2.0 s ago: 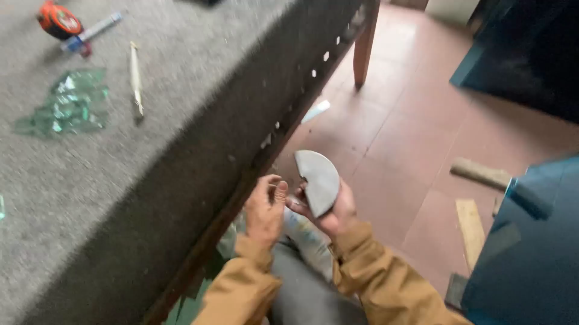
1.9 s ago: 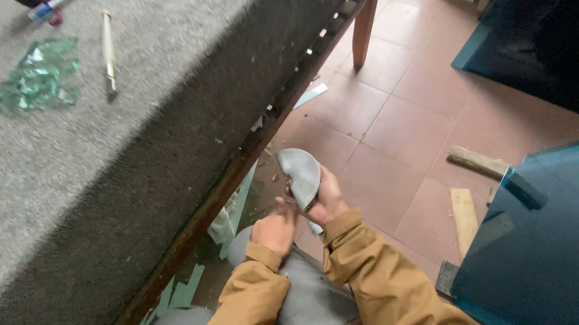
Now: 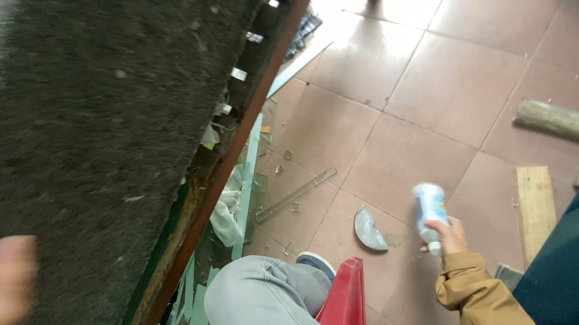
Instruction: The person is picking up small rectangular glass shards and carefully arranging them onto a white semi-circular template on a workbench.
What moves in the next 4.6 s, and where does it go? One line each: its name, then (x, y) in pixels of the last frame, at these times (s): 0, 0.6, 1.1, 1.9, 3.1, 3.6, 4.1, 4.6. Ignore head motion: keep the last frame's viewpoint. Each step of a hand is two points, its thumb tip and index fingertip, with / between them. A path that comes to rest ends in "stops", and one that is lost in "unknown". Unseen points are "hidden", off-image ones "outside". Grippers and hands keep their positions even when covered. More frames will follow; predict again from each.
gray-white semicircular grinding stone: (367, 230) (362, 239) (355, 222) (380, 91) (113, 253) (212, 201) (316, 105) outside
plastic bottle with blue and white label: (431, 214) (355, 287) (361, 248) (221, 277) outside outside outside outside
left hand: (51, 302)/(45, 254) (326, 315)/(334, 262) (336, 267)/(330, 223) (231, 310)/(207, 295) outside outside outside outside
right hand: (425, 221)/(436, 217) (358, 229)/(365, 219) (340, 221)/(346, 215) (401, 82)/(331, 63) (67, 258)/outside (212, 202)/(146, 201) (278, 51)/(248, 53) outside

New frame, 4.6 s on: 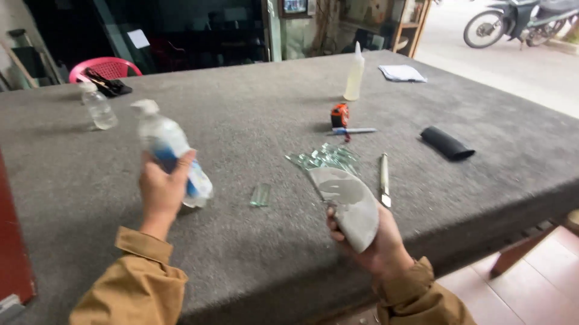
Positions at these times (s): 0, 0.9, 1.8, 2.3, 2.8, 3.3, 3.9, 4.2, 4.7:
gray-white semicircular grinding stone: (349, 204) (279, 179) (258, 203) (248, 179) (218, 160) (212, 154) (223, 162) (228, 166) (231, 171)
plastic bottle with blue and white label: (172, 157) (138, 194) (107, 163) (111, 152) stops
small rectangular glass piece: (261, 195) (261, 195) hidden hidden (264, 193) (257, 206) (298, 164) (257, 163) (250, 171)
left hand: (191, 153)/(166, 148) (141, 172)/(102, 175) (88, 121)/(77, 117) (214, 160)/(219, 172) (188, 163)/(195, 167) (196, 166)/(194, 173) (210, 174)/(207, 177) (229, 183)/(231, 185) (230, 187)/(236, 188)
right hand: (359, 194)/(333, 193) (275, 185)/(269, 178) (262, 209)/(243, 191) (247, 177)/(238, 175) (253, 193)/(249, 184) (242, 205)/(254, 199) (289, 149)/(296, 158) (247, 160)/(247, 157) (250, 160)/(254, 170)

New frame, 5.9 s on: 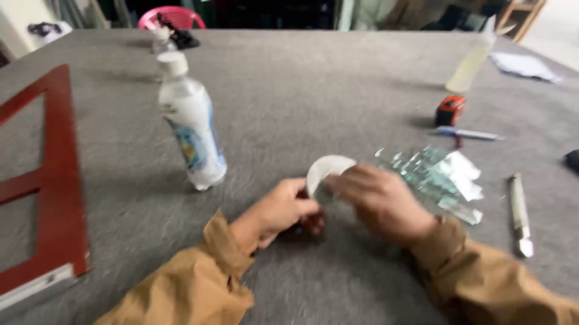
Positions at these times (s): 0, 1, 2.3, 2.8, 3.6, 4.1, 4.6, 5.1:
small rectangular glass piece: (329, 191) (356, 157) (322, 188) (350, 168) (330, 172) (339, 176) (362, 157) (365, 169)
left hand: (322, 210)/(327, 204) (328, 209)/(326, 205) (326, 201)/(325, 198) (322, 203)/(324, 197) (319, 202)/(322, 194) (317, 201)/(322, 196) (325, 196)/(324, 195) (333, 199)/(329, 203)
right hand: (353, 199)/(333, 196) (359, 160)/(355, 163) (345, 194)/(332, 195) (361, 179)/(350, 175) (354, 184)/(343, 178) (358, 180)/(354, 178) (368, 145)/(350, 154) (350, 169)/(348, 161)

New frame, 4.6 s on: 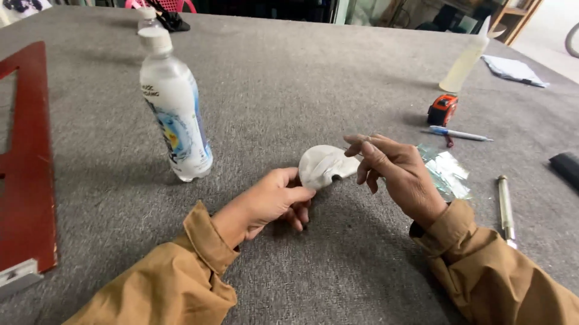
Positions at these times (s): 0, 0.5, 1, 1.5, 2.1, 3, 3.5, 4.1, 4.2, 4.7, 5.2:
gray-white semicircular grinding stone: (324, 165) (330, 173) (333, 168) (331, 169) (328, 173) (326, 173) (325, 169) (326, 172) (332, 174) (329, 172) (324, 172)
small rectangular glass piece: (358, 153) (361, 166) (320, 189) (333, 181) (349, 169) (345, 168) (330, 178) (347, 171) (361, 164) (349, 172) (331, 176)
left hand: (318, 193)/(317, 191) (326, 196)/(322, 200) (327, 199)/(320, 203) (321, 205)/(320, 197) (319, 206)/(320, 196) (322, 206)/(315, 200) (322, 206)/(315, 198) (319, 209)/(313, 203) (323, 210)/(315, 203) (321, 208)/(318, 202) (324, 206)/(320, 202)
right hand: (365, 142)/(345, 150) (346, 166)/(344, 157) (335, 192)/(332, 196) (357, 191)/(351, 186) (371, 173)/(356, 175) (359, 165)/(349, 171) (346, 175)/(343, 184) (345, 176)/(340, 164) (357, 162)/(361, 140) (352, 173)/(347, 152) (347, 172)/(340, 179)

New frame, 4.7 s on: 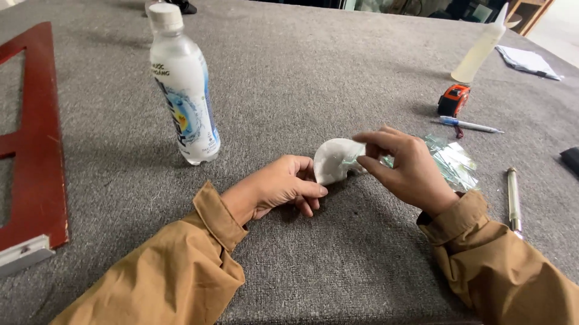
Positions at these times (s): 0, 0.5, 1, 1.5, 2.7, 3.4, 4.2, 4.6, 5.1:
small rectangular glass piece: (356, 159) (338, 163) (352, 161) (342, 161) (326, 174) (370, 134) (350, 152) (350, 155) (353, 159)
left hand: (326, 194)/(324, 188) (330, 192)/(326, 189) (330, 192)/(324, 185) (326, 194)/(324, 183) (319, 191)/(322, 184) (326, 184)/(324, 179) (324, 174)/(318, 176) stops
right hand: (360, 160)/(355, 139) (354, 159)/(347, 166) (368, 158)/(366, 164) (365, 158)/(351, 161) (353, 174)/(335, 176) (375, 146)/(370, 140) (367, 159)/(352, 153) (364, 164)/(352, 151) (373, 171)/(356, 161)

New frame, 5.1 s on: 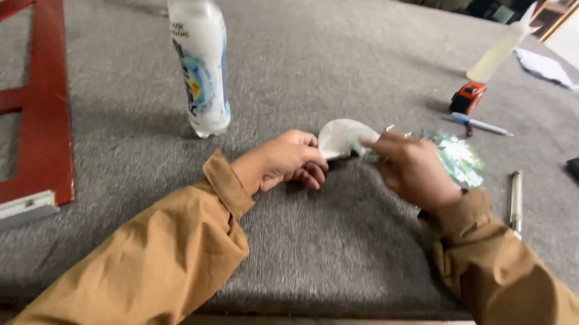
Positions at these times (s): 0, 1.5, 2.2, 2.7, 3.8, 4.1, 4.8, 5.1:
small rectangular glass piece: (363, 149) (370, 125) (337, 156) (340, 149) (340, 162) (385, 135) (344, 149) (355, 138)
left hand: (332, 164)/(325, 163) (335, 167)/(335, 163) (330, 171)/(333, 167) (328, 169)/(334, 165) (323, 174)/(331, 170) (324, 172)/(336, 166) (330, 168)/(334, 167) (322, 165)/(329, 162)
right hand: (382, 163)/(365, 151) (375, 131)/(375, 119) (361, 155)/(350, 162) (369, 149)/(362, 157) (380, 156)/(372, 156) (381, 137)/(377, 127) (364, 155)/(354, 161) (372, 143)/(372, 148)

